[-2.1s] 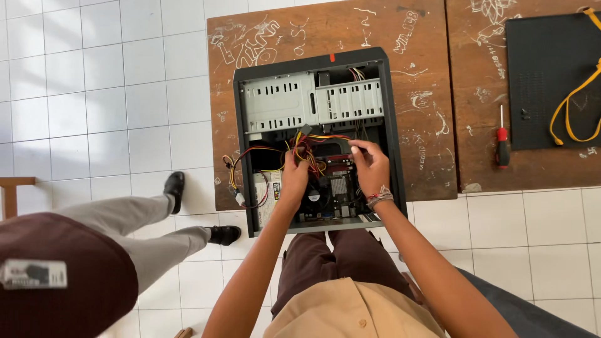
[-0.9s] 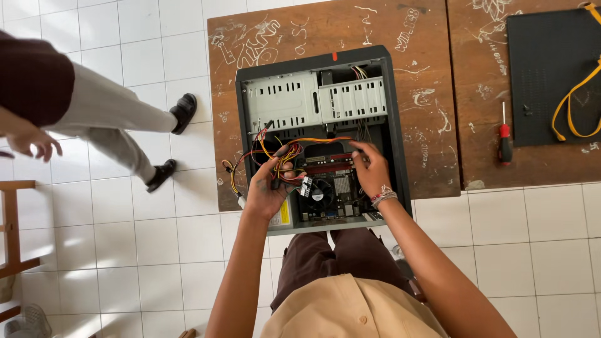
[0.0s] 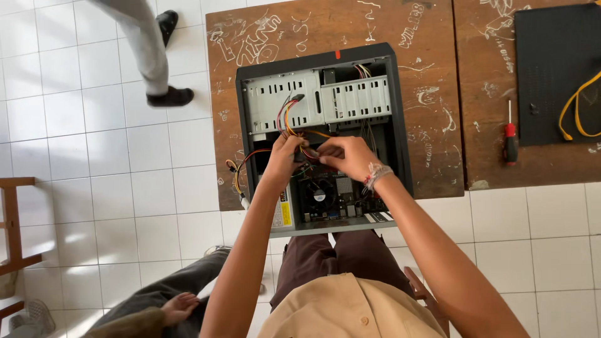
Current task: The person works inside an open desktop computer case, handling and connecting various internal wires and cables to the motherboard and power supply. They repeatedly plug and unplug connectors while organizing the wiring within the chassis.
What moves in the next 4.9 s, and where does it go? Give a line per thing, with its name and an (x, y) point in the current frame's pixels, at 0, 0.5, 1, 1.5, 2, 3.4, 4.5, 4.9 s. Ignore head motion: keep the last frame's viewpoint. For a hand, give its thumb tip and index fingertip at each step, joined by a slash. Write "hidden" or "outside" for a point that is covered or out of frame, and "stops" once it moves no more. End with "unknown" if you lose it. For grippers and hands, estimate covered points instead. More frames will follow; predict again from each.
left hand: (307, 140)/(308, 136) (299, 141)/(304, 137) (278, 140)/(279, 138) (295, 133)/(300, 128) (293, 133)/(299, 129) (297, 138)/(302, 132) (296, 137)/(302, 133) (292, 133)/(296, 129)
right hand: (321, 162)/(317, 152) (331, 155)/(325, 154) (341, 162)/(335, 157) (330, 170)/(328, 161) (325, 159)/(324, 159) (323, 160)/(316, 156) (320, 159)/(319, 158) (324, 157)/(318, 149)

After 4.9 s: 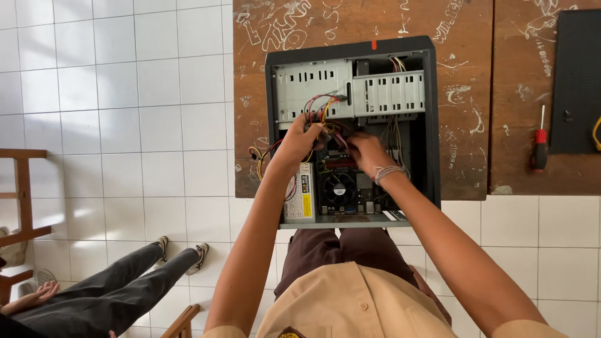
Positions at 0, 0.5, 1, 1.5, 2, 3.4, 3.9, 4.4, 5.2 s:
right hand: (349, 150)/(343, 142) (345, 155)/(345, 144) (351, 152)/(352, 139) (345, 152)/(340, 139) (345, 151)/(334, 140) (341, 145)/(338, 150) (343, 152)/(343, 154) (332, 150)/(339, 154) (332, 145)/(334, 145)

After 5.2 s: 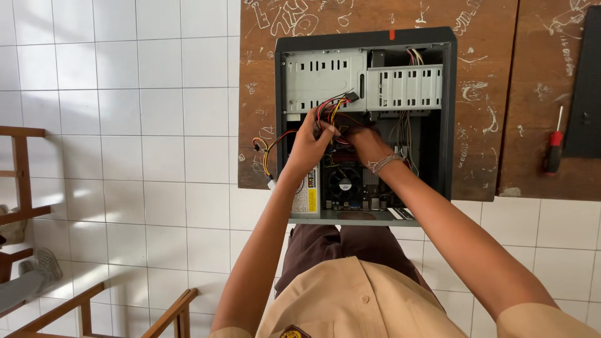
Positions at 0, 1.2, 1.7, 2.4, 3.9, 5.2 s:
left hand: (330, 125)/(330, 105) (330, 127)/(329, 105) (328, 127)/(328, 105) (328, 126)/(328, 105) (328, 127)/(327, 105) (342, 172)/(345, 162)
right hand: (341, 139)/(342, 140) (350, 145)/(341, 132) (358, 148)/(342, 128) (353, 142)/(348, 142) (347, 147)/(345, 145) (352, 143)/(349, 147)

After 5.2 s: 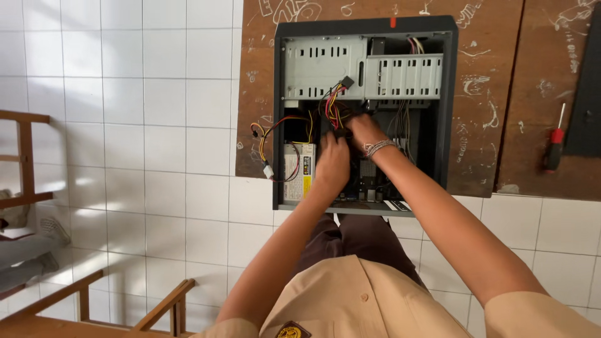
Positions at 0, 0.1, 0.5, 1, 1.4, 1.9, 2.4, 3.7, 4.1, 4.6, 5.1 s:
left hand: (339, 156)/(342, 147) (336, 152)/(341, 149) (331, 144)/(337, 141) (327, 132)/(331, 129) (326, 133)/(329, 127) (326, 126)/(324, 121) (325, 128)/(322, 120) (332, 126)/(321, 117) (316, 119)/(317, 116) (326, 128)/(319, 119) (329, 129)/(325, 120)
right hand: (350, 129)/(348, 133) (351, 127)/(348, 132) (358, 133)/(350, 127) (356, 129)/(350, 121) (357, 129)/(347, 122) (359, 127)/(349, 125) (358, 131)/(350, 126) (359, 133)/(353, 133) (357, 134)/(354, 133) (355, 127)/(350, 129) (351, 127)/(348, 128)

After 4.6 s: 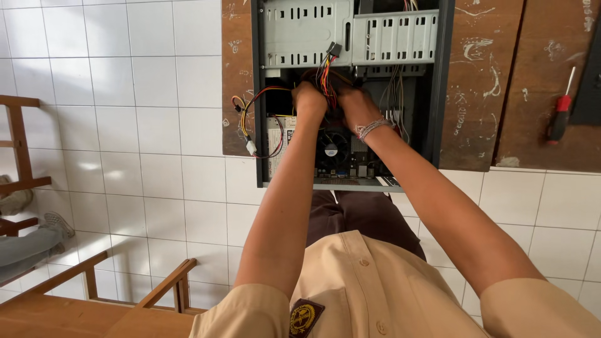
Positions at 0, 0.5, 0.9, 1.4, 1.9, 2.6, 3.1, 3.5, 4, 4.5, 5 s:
left hand: (317, 105)/(310, 97) (319, 106)/(315, 97) (318, 101)/(315, 92) (322, 100)/(315, 93) (320, 99)/(316, 94) (324, 97)/(317, 93) (325, 102)/(320, 101) (325, 98)/(328, 94) (337, 101)/(335, 95) (330, 95)/(330, 92) (338, 106)/(335, 96)
right hand: (343, 103)/(338, 105) (340, 103)/(336, 104) (339, 103)/(336, 106) (341, 114)/(335, 110) (348, 116)/(340, 110) (345, 113)/(340, 112) (346, 110)/(339, 112) (338, 108)/(343, 99) (356, 90)/(357, 94) (355, 98)/(354, 92) (331, 116)/(352, 96)

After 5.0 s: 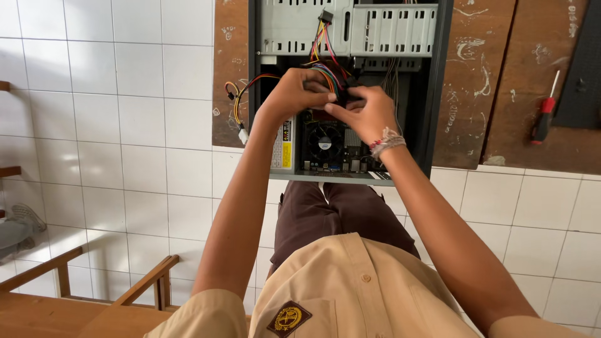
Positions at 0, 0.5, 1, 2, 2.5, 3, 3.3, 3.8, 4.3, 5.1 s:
left hand: (336, 99)/(332, 89) (322, 90)/(334, 76) (326, 102)/(332, 78) (296, 87)/(315, 77) (295, 87)/(315, 76) (294, 87)/(315, 76) (295, 88)/(315, 75) (296, 88)/(316, 76) (296, 88)/(317, 76) (305, 73)/(319, 79)
right hand: (328, 108)/(350, 90) (346, 103)/(350, 99) (339, 93)/(342, 91) (332, 105)/(336, 97) (334, 105)/(336, 101) (335, 105)/(335, 100) (340, 106)/(340, 104) (337, 106)/(337, 100) (335, 106)/(337, 98) (345, 100)/(342, 94)

